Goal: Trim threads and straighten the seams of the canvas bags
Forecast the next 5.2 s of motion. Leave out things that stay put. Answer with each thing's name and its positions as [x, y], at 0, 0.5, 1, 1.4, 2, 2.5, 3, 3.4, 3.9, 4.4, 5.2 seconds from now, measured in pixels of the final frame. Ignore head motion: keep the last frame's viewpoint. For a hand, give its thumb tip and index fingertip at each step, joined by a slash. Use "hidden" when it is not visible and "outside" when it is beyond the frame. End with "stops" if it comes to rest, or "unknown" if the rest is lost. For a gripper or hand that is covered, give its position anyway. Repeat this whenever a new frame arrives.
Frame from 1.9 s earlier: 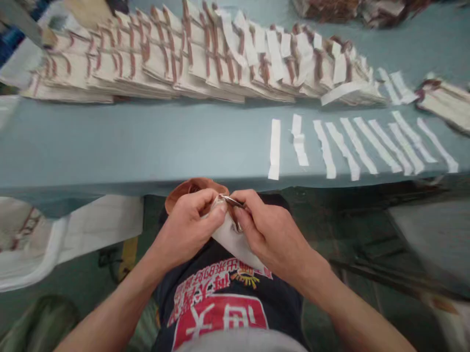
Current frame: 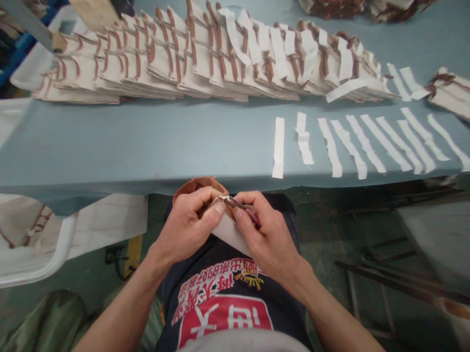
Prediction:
cream canvas bag with brown trim: [225, 225] [219, 222] [219, 222] [219, 223] [219, 224] [221, 226] [218, 226] [220, 235] [216, 235] [215, 227] [217, 224]
left hand: [222, 203]/[226, 215] [213, 193]/[218, 216] [215, 196]/[215, 219] [215, 194]/[221, 212] [215, 196]/[221, 217] [217, 200]/[218, 226] [216, 197]/[226, 216] [222, 215]/[220, 236] [215, 213]/[221, 232] [220, 208]/[222, 228] [217, 202]/[221, 223]
right hand: [235, 211]/[230, 207] [236, 209]/[224, 206] [233, 210]/[225, 210] [240, 216]/[230, 217] [236, 215]/[229, 217] [239, 218]/[234, 224] [234, 212]/[232, 218] [236, 219]/[237, 232] [228, 220]/[236, 227] [229, 214]/[231, 221] [237, 211]/[236, 219]

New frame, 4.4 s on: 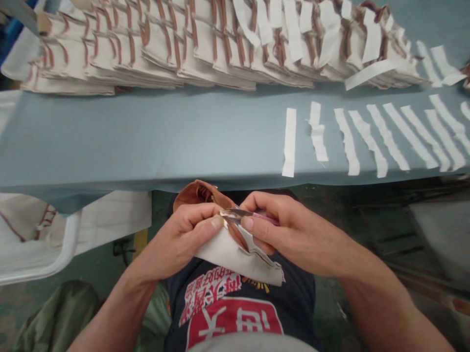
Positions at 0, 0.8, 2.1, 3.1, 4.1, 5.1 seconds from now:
cream canvas bag with brown trim: [224, 239] [225, 234] [228, 229] [227, 220] [227, 223] [228, 229]
purple-handled thread snips: [248, 215] [252, 211] [254, 213] [252, 221] [249, 224] [251, 232]
left hand: [229, 218]/[232, 238] [225, 208]/[229, 230] [232, 213]/[231, 234] [235, 222]/[241, 232] [234, 227]/[239, 235] [233, 226]/[238, 235]
right hand: [239, 224]/[242, 231] [248, 218]/[246, 228] [246, 215]/[244, 225] [244, 223]/[237, 224] [241, 224]/[233, 223] [250, 233]/[241, 236]

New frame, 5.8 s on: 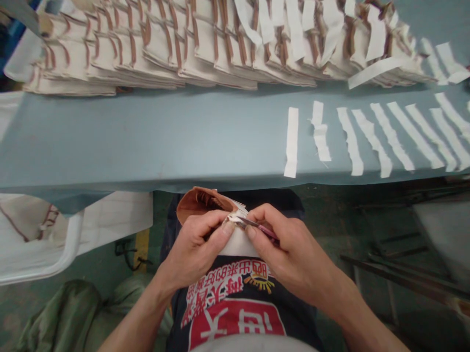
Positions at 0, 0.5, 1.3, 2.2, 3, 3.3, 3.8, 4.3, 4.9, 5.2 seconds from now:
cream canvas bag with brown trim: [232, 232] [230, 233] [229, 234] [228, 238] [228, 239] [226, 236] [232, 233] [232, 237] [228, 243] [228, 242]
purple-handled thread snips: [255, 226] [252, 221] [248, 218] [245, 223] [244, 228] [241, 225] [257, 207] [248, 213] [240, 214] [240, 213]
left hand: [233, 224]/[243, 231] [229, 216]/[232, 238] [231, 216]/[230, 238] [233, 225]/[228, 249] [238, 235]/[231, 259] [233, 234]/[225, 257] [238, 241]/[247, 252] [228, 231]/[221, 249] [224, 230]/[222, 245] [219, 227]/[224, 243]
right hand: [248, 228]/[245, 234] [242, 223]/[243, 231] [239, 220]/[236, 225] [235, 226]/[236, 232] [232, 233]/[235, 237] [232, 230]/[233, 233] [241, 218]/[240, 217] [228, 225]/[236, 227] [221, 228]/[233, 229] [223, 224]/[232, 227]

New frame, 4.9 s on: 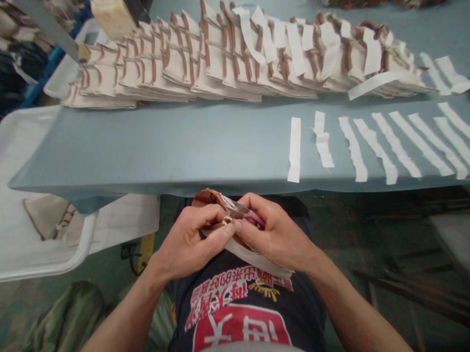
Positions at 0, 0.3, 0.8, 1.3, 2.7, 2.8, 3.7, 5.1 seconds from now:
cream canvas bag with brown trim: [234, 238] [233, 237] [238, 233] [244, 232] [242, 226] [242, 226] [236, 240] [239, 238]
purple-handled thread snips: [245, 211] [244, 210] [257, 207] [258, 209] [255, 198] [257, 197] [253, 198] [253, 211]
left hand: [230, 225]/[227, 240] [225, 223]/[229, 239] [232, 218]/[232, 237] [237, 220]/[228, 238] [243, 210]/[233, 233] [242, 210]/[233, 233] [238, 209]/[231, 229] [230, 217]/[236, 227]
right hand: [227, 223]/[238, 225] [229, 220]/[237, 223] [240, 214]/[244, 221] [249, 216]/[264, 228] [233, 215]/[258, 220] [234, 215]/[258, 220] [241, 208]/[247, 212] [247, 217]/[245, 220]

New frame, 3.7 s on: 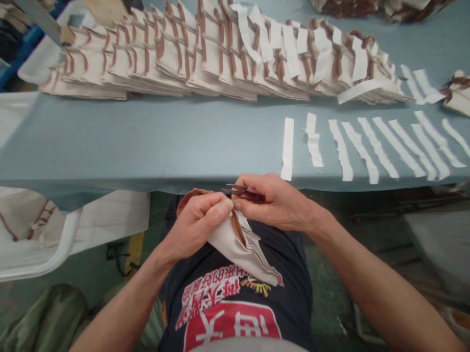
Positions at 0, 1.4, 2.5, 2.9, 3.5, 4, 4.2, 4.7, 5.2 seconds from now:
purple-handled thread snips: [248, 194] [247, 206] [252, 201] [254, 200] [254, 224] [251, 223] [251, 222] [247, 216] [244, 217]
left hand: [233, 204]/[225, 224] [225, 212]/[231, 223] [239, 219]/[235, 225] [236, 211]/[232, 222] [229, 206]/[234, 227] [231, 207]/[236, 228] [231, 208]/[235, 230] [237, 221]/[232, 231] [239, 227]/[237, 237]
right hand: [236, 203]/[241, 207] [241, 212]/[240, 215] [229, 216]/[247, 219] [234, 210]/[246, 216] [250, 230]/[265, 255] [246, 227]/[253, 253] [244, 226]/[253, 251] [244, 223]/[253, 241] [243, 224]/[250, 241]

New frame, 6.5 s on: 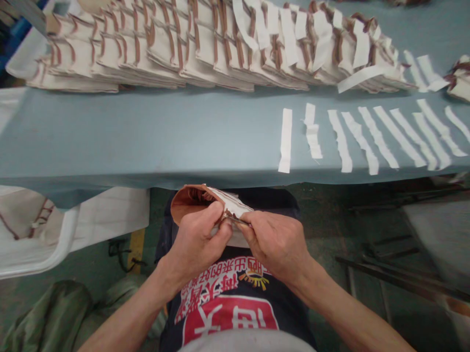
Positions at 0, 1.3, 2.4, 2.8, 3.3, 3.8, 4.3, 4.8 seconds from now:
purple-handled thread snips: [241, 222] [244, 230] [240, 222] [239, 221] [237, 217] [236, 220] [236, 212] [243, 188]
left hand: [222, 220]/[219, 232] [224, 229]/[219, 247] [226, 221]/[225, 242] [228, 220]/[221, 242] [231, 221]/[230, 240] [231, 225]/[229, 240] [232, 223]/[230, 236] [245, 241]/[248, 250]
right hand: [238, 223]/[242, 231] [238, 238]/[247, 236] [240, 221]/[236, 225] [237, 221]/[235, 223] [236, 218]/[234, 226] [235, 219]/[236, 226] [234, 214]/[234, 221] [252, 190]/[245, 186]

